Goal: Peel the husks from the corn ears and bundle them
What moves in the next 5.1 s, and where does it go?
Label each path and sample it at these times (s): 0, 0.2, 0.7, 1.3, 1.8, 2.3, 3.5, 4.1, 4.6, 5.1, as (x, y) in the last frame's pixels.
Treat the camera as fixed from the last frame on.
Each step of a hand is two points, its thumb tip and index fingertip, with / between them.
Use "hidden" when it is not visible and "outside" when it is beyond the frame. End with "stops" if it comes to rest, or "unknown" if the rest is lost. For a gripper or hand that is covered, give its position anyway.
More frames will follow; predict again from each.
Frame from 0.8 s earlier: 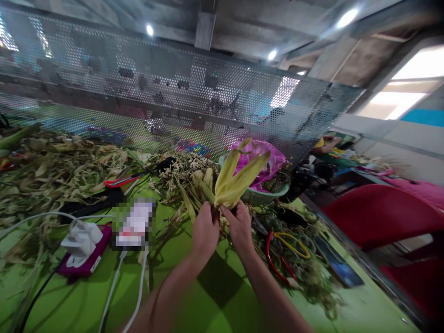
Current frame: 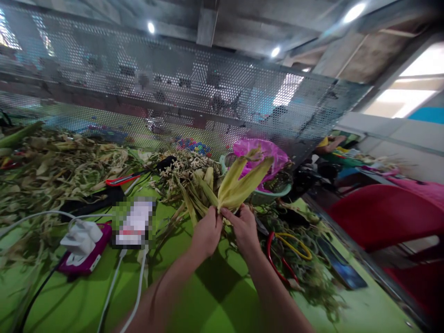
green corn ear in husk: (238, 186) (237, 189) (248, 191) (249, 197) (253, 201) (254, 202) (262, 204) (265, 205) (256, 198) (260, 200)
left hand: (222, 215)/(222, 216) (220, 218)/(221, 220) (228, 218)/(221, 212) (223, 214)/(223, 215) (223, 216)/(221, 215) (225, 215)/(223, 218) (221, 216)/(223, 218) (234, 220)/(228, 219) (222, 220)/(221, 220) (219, 218)/(222, 213)
right hand: (222, 208)/(225, 200) (222, 208)/(223, 199) (228, 206)/(228, 202) (228, 207)/(230, 203) (231, 206)/(233, 200) (226, 210)/(231, 205) (232, 204)/(238, 200) (236, 205)/(242, 198) (227, 208)/(232, 203) (227, 208)/(232, 201)

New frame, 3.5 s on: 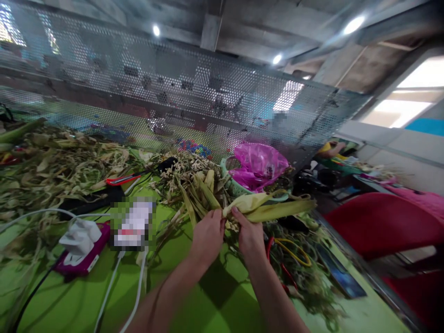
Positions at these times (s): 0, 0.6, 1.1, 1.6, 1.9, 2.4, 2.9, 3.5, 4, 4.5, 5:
green corn ear in husk: (262, 209) (266, 210) (256, 202) (260, 205) (258, 203) (260, 204) (255, 203) (258, 202) (261, 201) (261, 200) (262, 203)
left hand: (221, 219)/(223, 222) (235, 224)/(228, 223) (222, 223)/(221, 223) (219, 221)/(222, 217) (218, 221)/(221, 220) (216, 214)/(216, 215) (218, 222)/(219, 217) (222, 213)/(223, 216) (231, 216)/(228, 221) (220, 219)/(224, 214) (227, 225)/(224, 219)
right hand: (232, 208)/(238, 204) (236, 209)/(243, 202) (227, 212)/(233, 207) (227, 211)/(232, 205) (226, 212)/(230, 208) (232, 211)/(238, 205) (227, 211)/(231, 206) (233, 211)/(234, 209) (236, 207)/(241, 203) (232, 210)/(236, 206) (233, 209)/(238, 207)

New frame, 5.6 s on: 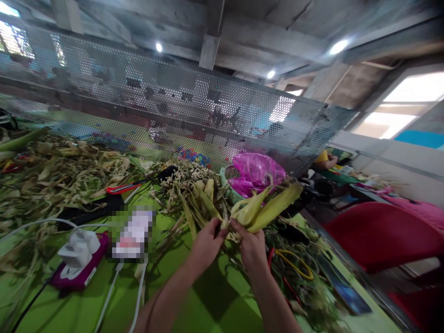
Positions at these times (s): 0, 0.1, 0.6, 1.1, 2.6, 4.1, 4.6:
green corn ear in husk: (261, 211) (258, 208) (258, 210) (260, 216) (254, 209) (237, 211) (237, 211)
pale green husk leaf: hidden hidden hidden hidden (224, 191) (230, 189) (248, 196)
red-handled scissors: (273, 267) (273, 267) (273, 267) (273, 267) hidden (329, 298) (276, 270)
left hand: (226, 229)/(225, 230) (224, 230)/(223, 231) (225, 226)/(223, 222) (220, 217)/(222, 231) (221, 217)/(221, 221) (224, 224)/(223, 228) (230, 235)/(228, 235)
right hand: (231, 220)/(234, 215) (231, 220)/(233, 216) (232, 220)/(236, 216) (223, 224)/(228, 220) (238, 216)/(239, 213) (316, 293)/(290, 258) (270, 275)/(253, 249)

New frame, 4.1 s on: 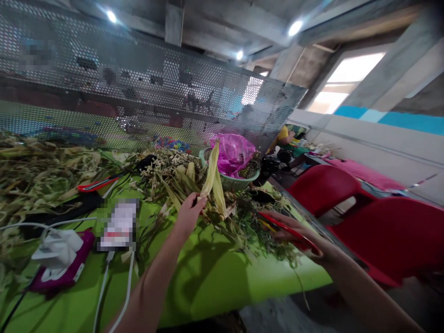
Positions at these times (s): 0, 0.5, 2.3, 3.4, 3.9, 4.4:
pale green husk leaf: (211, 170) (227, 173) (188, 188) (189, 204) (189, 204) (190, 193)
red-handled scissors: (284, 229) (248, 220) (254, 225) (257, 217) stops
left hand: (207, 198)/(206, 202) (213, 206)/(212, 207) (196, 192)/(200, 195) unknown
right hand: (278, 232)/(260, 213) (246, 228)/(232, 213) (244, 222)/(241, 216) unknown

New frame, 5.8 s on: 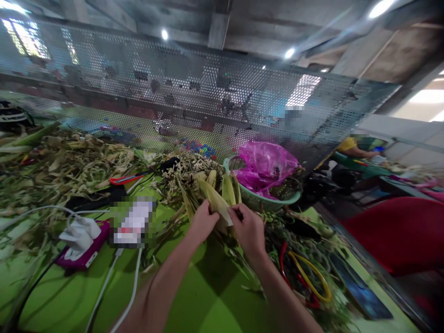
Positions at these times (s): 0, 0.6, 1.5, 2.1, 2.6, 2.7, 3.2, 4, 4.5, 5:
pale green husk leaf: (217, 201) (223, 193) (237, 189) (216, 203) (225, 209) (224, 210) (224, 208) (225, 203) (250, 195) (226, 198)
left hand: (218, 213)/(218, 205) (225, 206)/(221, 206) (195, 190)/(186, 189) (214, 197)/(213, 200) (223, 211)/(223, 214) (223, 210)/(223, 213) (224, 207)/(222, 211) (223, 208)/(218, 209) (196, 190)/(191, 194) (229, 215)/(226, 212)
right hand: (232, 209)/(230, 213) (234, 209)/(232, 212) (264, 202)/(263, 205) (228, 213)/(228, 217) (230, 209)/(231, 214) (230, 209)/(232, 214) (230, 208)/(232, 210) (226, 210)/(230, 215) (246, 202)/(247, 206) (228, 209)/(229, 211)

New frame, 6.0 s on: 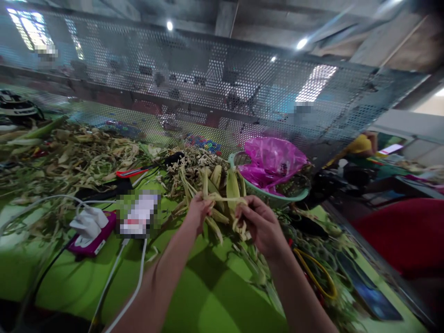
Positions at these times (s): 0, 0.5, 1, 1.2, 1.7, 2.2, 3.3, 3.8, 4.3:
pale green husk leaf: (232, 201) (283, 195) (245, 196) (238, 191) (238, 196) (229, 191) (180, 177) (217, 193) (237, 189)
left hand: (217, 197)/(212, 199) (209, 192)/(204, 196) (230, 202)/(223, 203) (237, 208)/(233, 206) (224, 200)/(226, 197) (235, 202)/(238, 201) (192, 176)/(190, 184) (228, 201)/(224, 199) (216, 192)/(213, 196)
right hand: (245, 206)/(246, 208) (348, 204)/(351, 206) (245, 203)/(245, 204) (235, 204)/(239, 204) (235, 208)/(235, 209) (232, 212)/(231, 207) (223, 213)/(221, 213) (225, 212)/(226, 207) (239, 202)/(231, 209)

